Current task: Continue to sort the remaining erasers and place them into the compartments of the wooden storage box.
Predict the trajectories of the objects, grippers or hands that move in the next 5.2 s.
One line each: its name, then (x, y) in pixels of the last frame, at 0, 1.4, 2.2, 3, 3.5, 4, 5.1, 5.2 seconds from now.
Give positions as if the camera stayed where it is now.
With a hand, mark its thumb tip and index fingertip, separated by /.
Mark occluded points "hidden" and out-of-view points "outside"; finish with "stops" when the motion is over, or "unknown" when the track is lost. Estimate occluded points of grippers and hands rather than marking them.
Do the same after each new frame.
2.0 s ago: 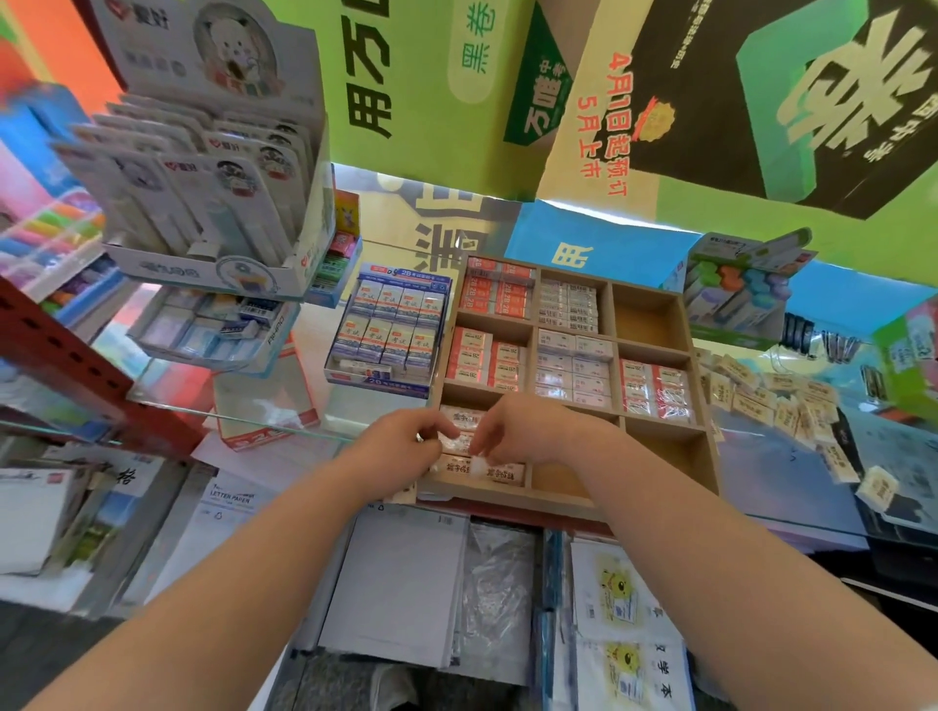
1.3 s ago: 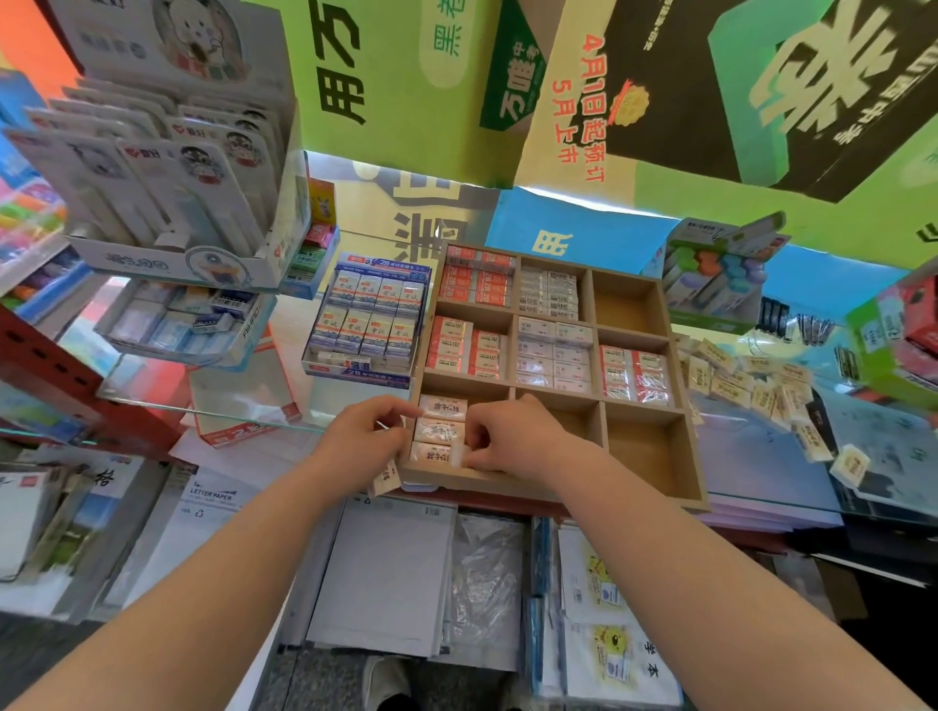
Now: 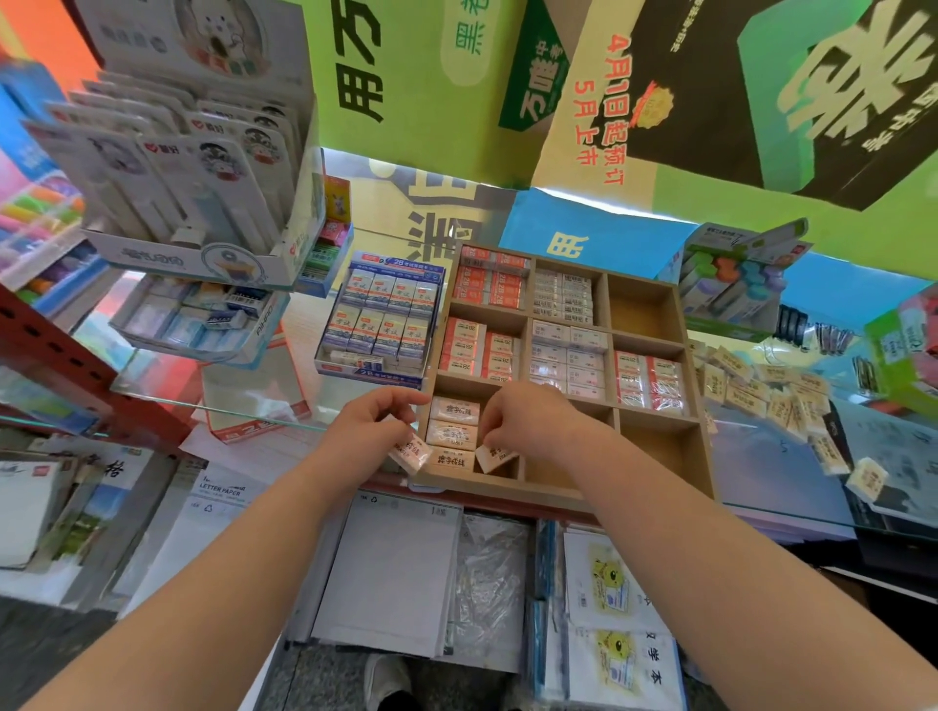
cream wrapped eraser: (410, 453) (453, 412) hidden (450, 432) (450, 432) (450, 432) hidden hidden
cream wrapped eraser: (866, 479) (866, 479) (866, 479) (881, 479) hidden hidden (479, 398) (463, 404)
cream wrapped eraser: (828, 454) (828, 454) (828, 454) (828, 454) (816, 451) (838, 466) (475, 425) (461, 430)
left hand: (408, 429)/(434, 400) (462, 407)/(474, 377) (508, 435)/(513, 390) (753, 486)/(744, 436) (739, 440)/(741, 394) (716, 408)/(732, 378) (452, 401)/(455, 394) (442, 406)/(447, 397)
right hand: (478, 436)/(471, 437) (461, 410)/(458, 397) (666, 382)/(649, 368) (832, 478)/(898, 453) (796, 450)/(828, 426) (824, 474)/(849, 434) (461, 428)/(453, 364) (446, 433)/(437, 369)

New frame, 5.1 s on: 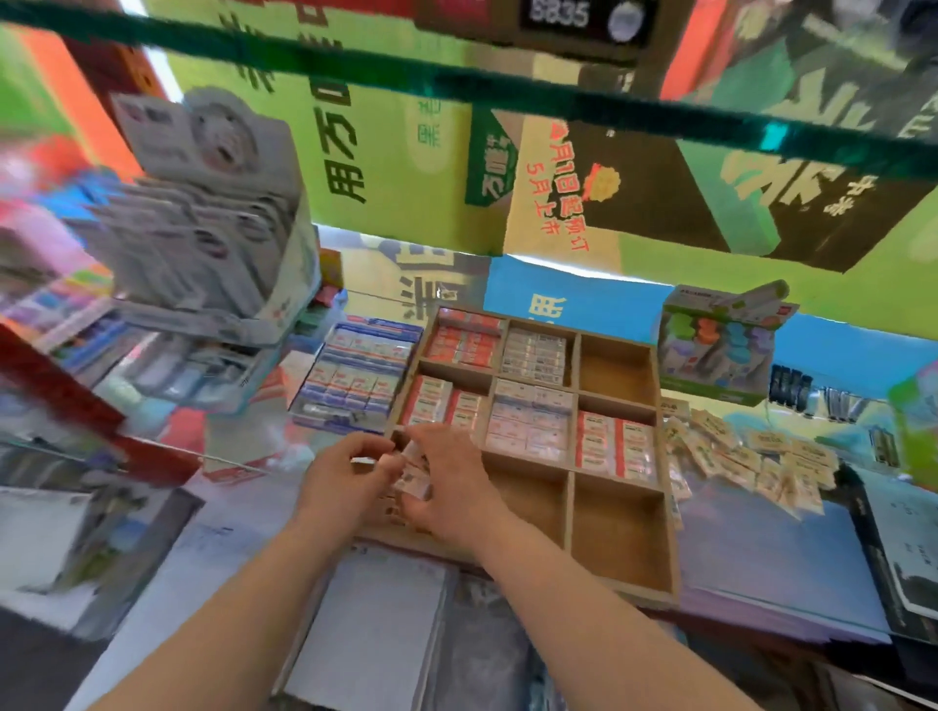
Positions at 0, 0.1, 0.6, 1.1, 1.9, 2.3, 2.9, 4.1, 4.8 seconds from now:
cream wrapped eraser: (412, 481) (401, 485) (397, 490) (379, 483) (407, 447) (441, 481) (442, 513) hidden hidden
left hand: (396, 456)/(398, 449) (388, 461)/(392, 451) (402, 485)/(412, 440) (385, 489)/(386, 458) (420, 461)/(401, 444) (408, 491)/(416, 440) (404, 492)/(415, 446) (504, 497)/(500, 485) (474, 501)/(470, 460)
right hand: (398, 483)/(398, 420) (387, 488)/(387, 424) (437, 443)/(426, 431) (437, 445)/(416, 446) (417, 438)/(414, 422) (437, 460)/(448, 451) (437, 484)/(450, 475) (748, 478)/(735, 466) (684, 451)/(693, 436)

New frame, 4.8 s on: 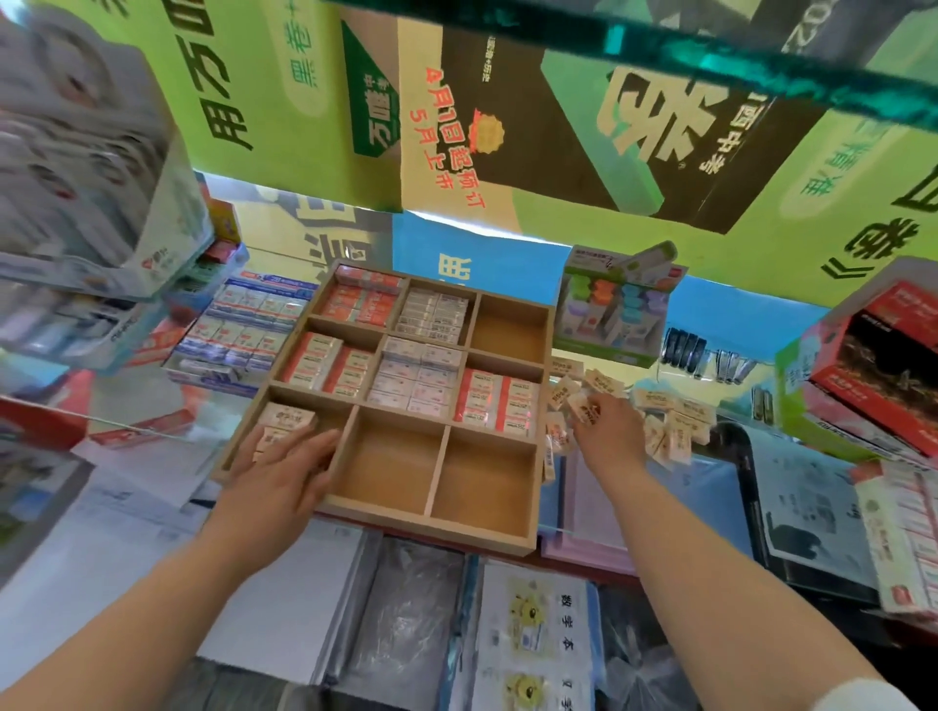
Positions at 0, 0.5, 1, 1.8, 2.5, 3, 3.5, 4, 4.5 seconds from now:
cream wrapped eraser: (585, 406) (493, 406) (299, 450) (305, 464) stops
cream wrapped eraser: hidden hidden hidden hidden (681, 444) (681, 444) (672, 450) (664, 455) (662, 461)
left hand: (331, 452)/(340, 414) (314, 468)/(313, 412) (275, 470)/(287, 420) (268, 473)/(284, 420) (338, 503)/(346, 511) (529, 504)/(527, 442) (540, 506)/(544, 449) (551, 501)/(553, 470) (554, 468)/(557, 420)
right hand: (569, 409)/(582, 395) (474, 396)/(474, 380) (289, 440)/(309, 426) (299, 446)/(313, 410) (465, 424)/(453, 410) (642, 491)/(650, 454) (632, 440)/(676, 415) (660, 466)/(659, 448) (662, 474)/(668, 461)

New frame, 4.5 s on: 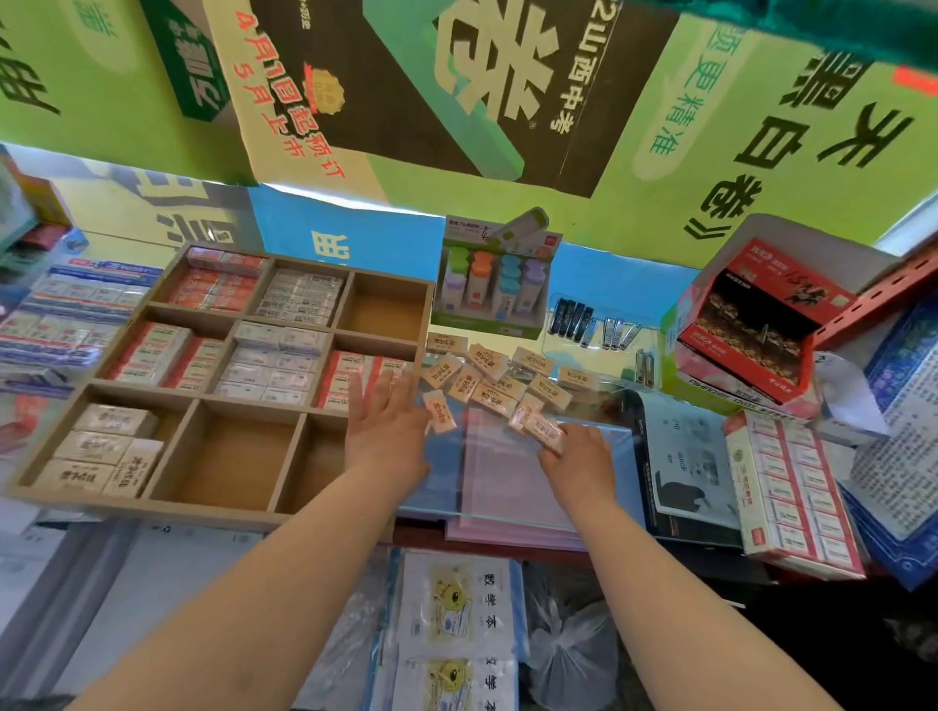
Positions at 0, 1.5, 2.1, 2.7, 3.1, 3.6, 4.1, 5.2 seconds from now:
cream wrapped eraser: (544, 431) (297, 438) (307, 440) (278, 451) (264, 470) (252, 452) (264, 462) (262, 466)
cream wrapped eraser: (525, 413) hidden hidden hidden (255, 439) (268, 440) (270, 438) (220, 420)
left hand: (429, 448)/(433, 398) (210, 464)/(227, 464) (213, 460)/(247, 461) (246, 437)/(266, 405) (245, 465)/(257, 431) (223, 432)/(218, 423) (226, 449)/(266, 418) (211, 426)/(215, 378)
right hand: (543, 444)/(551, 430) (269, 448)/(280, 410) (268, 449)/(287, 413) (243, 453)/(246, 417) (257, 445)/(268, 401) (274, 445)/(287, 402) (273, 445)/(289, 404) (241, 417)/(234, 382)

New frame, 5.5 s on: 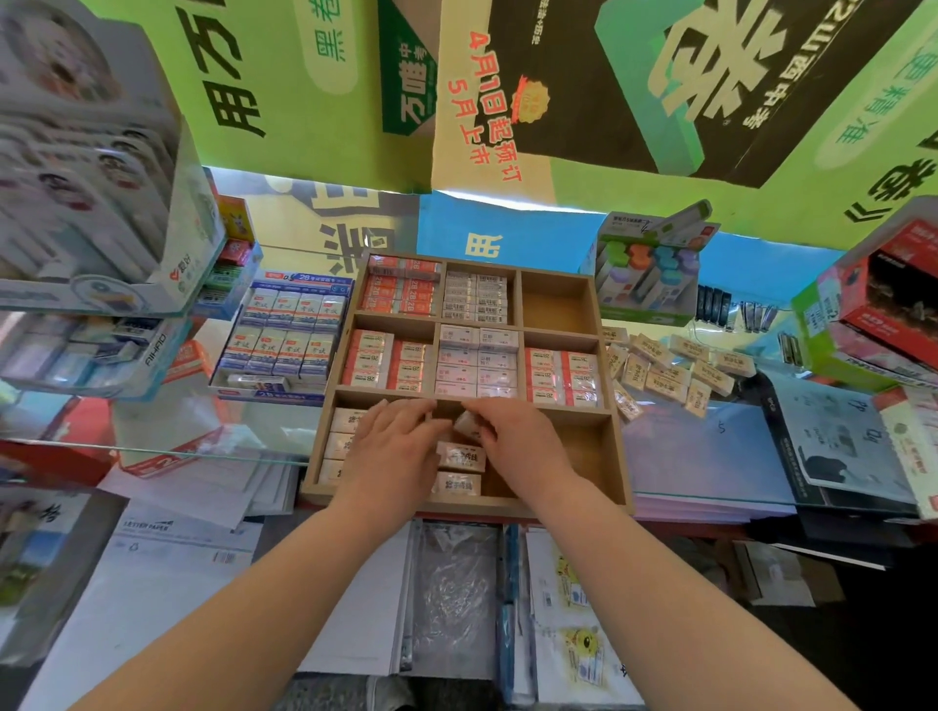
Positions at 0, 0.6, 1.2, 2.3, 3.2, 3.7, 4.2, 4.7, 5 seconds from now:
cream wrapped eraser: (469, 425) (460, 427) (451, 436) (455, 435) (478, 433) (478, 433) (478, 433) hidden hidden
cream wrapped eraser: (667, 386) (667, 386) (667, 386) (667, 386) (667, 386) (667, 386) (663, 392) (597, 435) (471, 467)
cream wrapped eraser: hidden hidden hidden hidden hidden hidden (671, 377) (586, 408) (453, 443)
left hand: (441, 438)/(454, 410) (438, 451)/(442, 414) (422, 441)/(444, 411) (400, 434)/(427, 408) (464, 449)/(479, 433) (627, 487)/(579, 425) (635, 496)/(578, 434) (527, 434)/(527, 398) (409, 473)/(414, 443)
right hand: (474, 416)/(455, 393) (472, 430)/(449, 414) (467, 440)/(439, 413) (476, 437)/(447, 410) (585, 400)/(571, 393) (651, 409)/(672, 352) (656, 402)/(671, 356) (598, 450)/(578, 383) (477, 475)/(437, 421)

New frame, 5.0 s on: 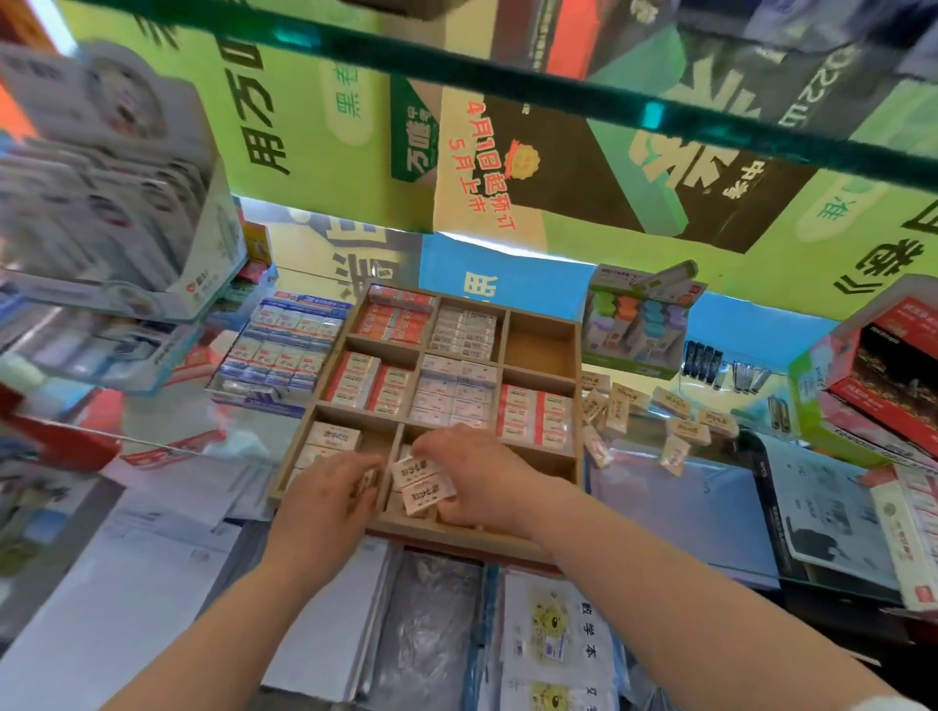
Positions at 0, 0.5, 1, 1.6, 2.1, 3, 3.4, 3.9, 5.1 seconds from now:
cream wrapped eraser: (427, 493) (434, 484) (445, 466) (430, 469) (416, 473) hidden hidden hidden hidden
cream wrapped eraser: (596, 447) (596, 447) (596, 447) (596, 447) (596, 447) (596, 447) (589, 435) (600, 445) (426, 477)
left hand: (369, 491)/(379, 463) (396, 467)/(407, 437) (408, 478)/(429, 458) (380, 492)/(388, 451) (376, 496)/(384, 458) (511, 512)/(518, 461) (526, 509)/(518, 456) (533, 514)/(519, 461) (425, 488)/(436, 437)
right hand: (432, 501)/(401, 445) (452, 458)/(450, 421) (443, 478)/(445, 452) (413, 482)/(442, 418) (423, 475)/(405, 442) (608, 449)/(637, 430) (578, 444)/(598, 397) (612, 453)/(605, 449) (452, 458)/(447, 453)

